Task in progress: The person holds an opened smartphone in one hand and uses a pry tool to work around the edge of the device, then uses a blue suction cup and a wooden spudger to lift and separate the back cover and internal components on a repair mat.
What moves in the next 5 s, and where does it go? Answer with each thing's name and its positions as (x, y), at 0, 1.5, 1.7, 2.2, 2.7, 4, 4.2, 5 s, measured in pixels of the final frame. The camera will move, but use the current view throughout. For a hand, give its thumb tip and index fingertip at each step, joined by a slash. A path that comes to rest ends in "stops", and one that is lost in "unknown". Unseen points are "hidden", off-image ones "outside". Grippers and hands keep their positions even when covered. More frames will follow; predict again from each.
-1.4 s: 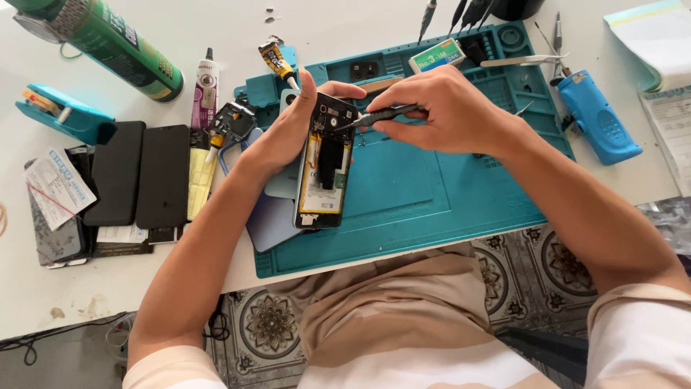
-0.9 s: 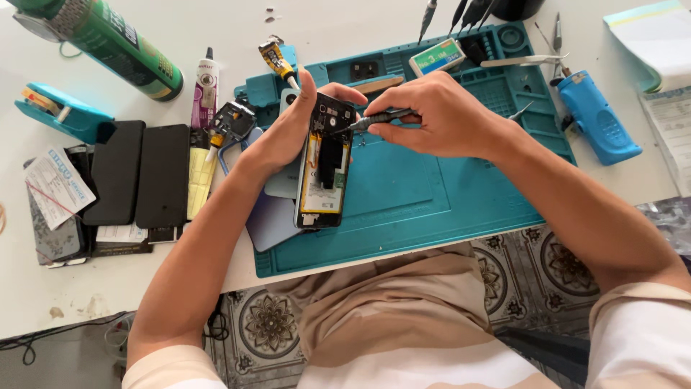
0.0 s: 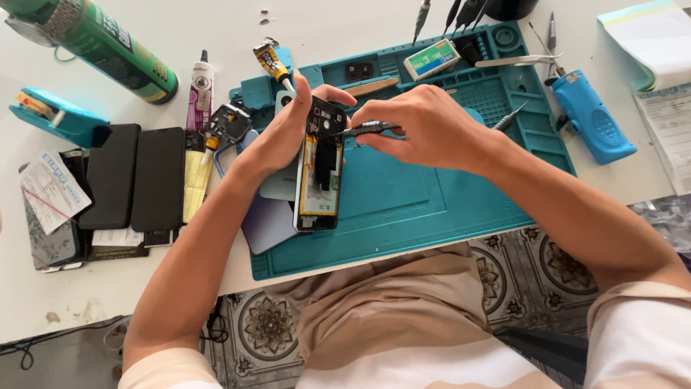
gray precision screwdriver: (373, 129) (376, 124) (377, 124) (405, 109) (407, 106) (412, 98) (407, 100) (406, 104)
left hand: (298, 80)/(354, 107) (301, 78)/(355, 101) (299, 78)/(355, 101) (300, 77)/(355, 103) (301, 77)/(354, 102) (303, 77)/(358, 97) (301, 76)/(355, 96) (312, 81)/(357, 85)
right hand: (360, 145)/(351, 124) (379, 142)/(372, 80) (382, 140)/(371, 91) (399, 116)/(404, 105) (404, 107)/(410, 103) (410, 91)/(433, 94) (401, 95)/(425, 96) (399, 102)/(424, 101)

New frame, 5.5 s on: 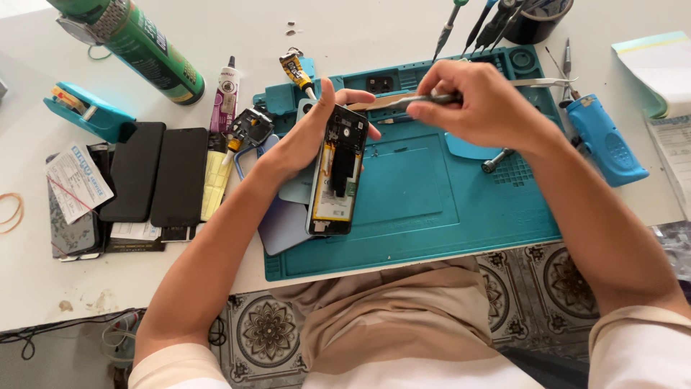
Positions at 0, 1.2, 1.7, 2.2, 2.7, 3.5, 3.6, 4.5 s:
gray precision screwdriver: (428, 100) (386, 138) (390, 136) (393, 132) (393, 135) (393, 127) (391, 127) (398, 124)
left hand: (323, 82)/(373, 102) (320, 96)/(353, 96) (324, 95)/(352, 98) (329, 94)/(353, 100) (324, 93)/(355, 99) stops
right hand: (416, 108)/(424, 100) (384, 152)/(390, 135) (394, 148)/(394, 108) (396, 146)/(404, 96) (398, 148)/(398, 105) (396, 139)/(399, 117) (394, 140)/(398, 119) (400, 137)/(405, 114)

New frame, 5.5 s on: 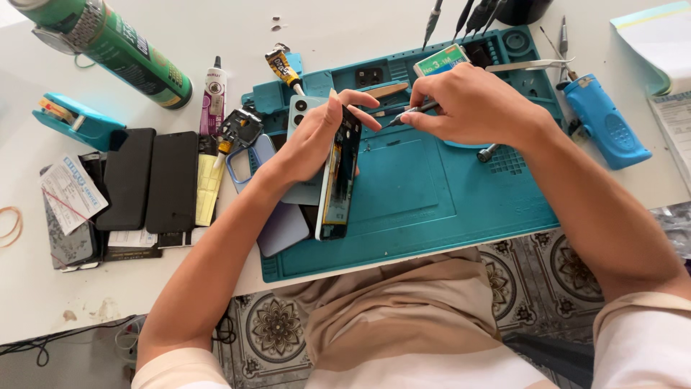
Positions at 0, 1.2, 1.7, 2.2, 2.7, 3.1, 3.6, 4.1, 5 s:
gray precision screwdriver: (411, 113) (388, 114) (384, 118) (384, 123) (382, 124) (382, 124) (388, 123) (383, 122) (388, 119)
left hand: (331, 98)/(375, 107) (306, 87)/(372, 109) (312, 91)/(372, 109) (327, 99)/(371, 100) (322, 99)/(368, 104) (314, 97)/(368, 104) (316, 98)/(370, 106) (322, 101)/(370, 108) (322, 95)/(370, 106)
right hand: (408, 123)/(419, 107) (385, 127)/(393, 107) (380, 132)/(387, 112) (380, 135)/(384, 120) (381, 139)/(384, 116) (377, 140)/(379, 119) (380, 138)/(385, 115) (383, 134)/(376, 115) (395, 137)/(399, 85)

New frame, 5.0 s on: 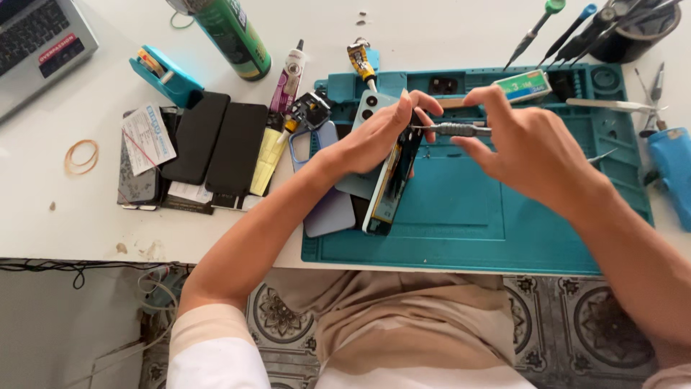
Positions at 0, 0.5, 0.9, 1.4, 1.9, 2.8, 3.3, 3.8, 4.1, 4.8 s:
gray precision screwdriver: (456, 130) (461, 128) (463, 127) (481, 123) (464, 126) stops
right hand: (459, 148)/(475, 99) (461, 152)/(483, 93) (462, 145)/(482, 95) (478, 135)/(486, 117) (461, 137)/(470, 121) stops

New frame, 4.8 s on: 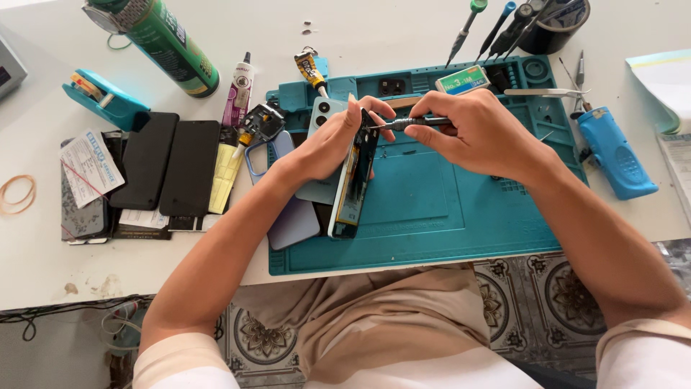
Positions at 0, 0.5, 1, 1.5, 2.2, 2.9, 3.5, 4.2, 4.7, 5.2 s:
gray precision screwdriver: (411, 123) (412, 122) (414, 121) (441, 115) (439, 121) (440, 121) (440, 119) (441, 121) (445, 121) (449, 119)
left hand: (350, 101)/(390, 119) (352, 99)/(391, 118) (350, 100)/(391, 119) (356, 98)/(393, 116) (354, 98)/(394, 115) (377, 107)/(395, 103) (395, 132)/(401, 96) (395, 132)/(404, 104) (396, 131)/(404, 115) (392, 131)/(400, 118)
right hand: (409, 133)/(417, 119) (410, 133)/(418, 117) (413, 132)/(421, 117) (440, 125)/(446, 108) (433, 132)/(441, 117) (435, 127)/(450, 120) (435, 119)/(453, 121) (436, 118)/(459, 125) (439, 120)/(461, 122) (440, 117)/(464, 122)

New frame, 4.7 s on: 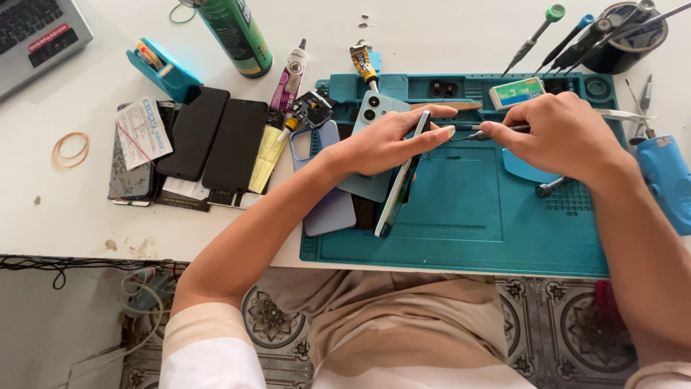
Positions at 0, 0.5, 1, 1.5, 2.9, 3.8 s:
opened smartphone: (403, 175) (400, 175) (404, 175) (397, 175) (367, 129) (396, 157)
gray precision screwdriver: (491, 132) (496, 130) (492, 132) (496, 127) (540, 83) (500, 130)
left hand: (445, 135)/(451, 120) (441, 135)/(448, 123) (447, 136)/(449, 138) (439, 132)/(449, 124) (357, 48)/(409, 54) (372, 61)/(378, 104)
right hand: (487, 130)/(508, 136) (488, 127)/(511, 135) (483, 130)/(506, 135) (489, 127)/(514, 127) (529, 87)/(539, 81) (517, 175)/(526, 141)

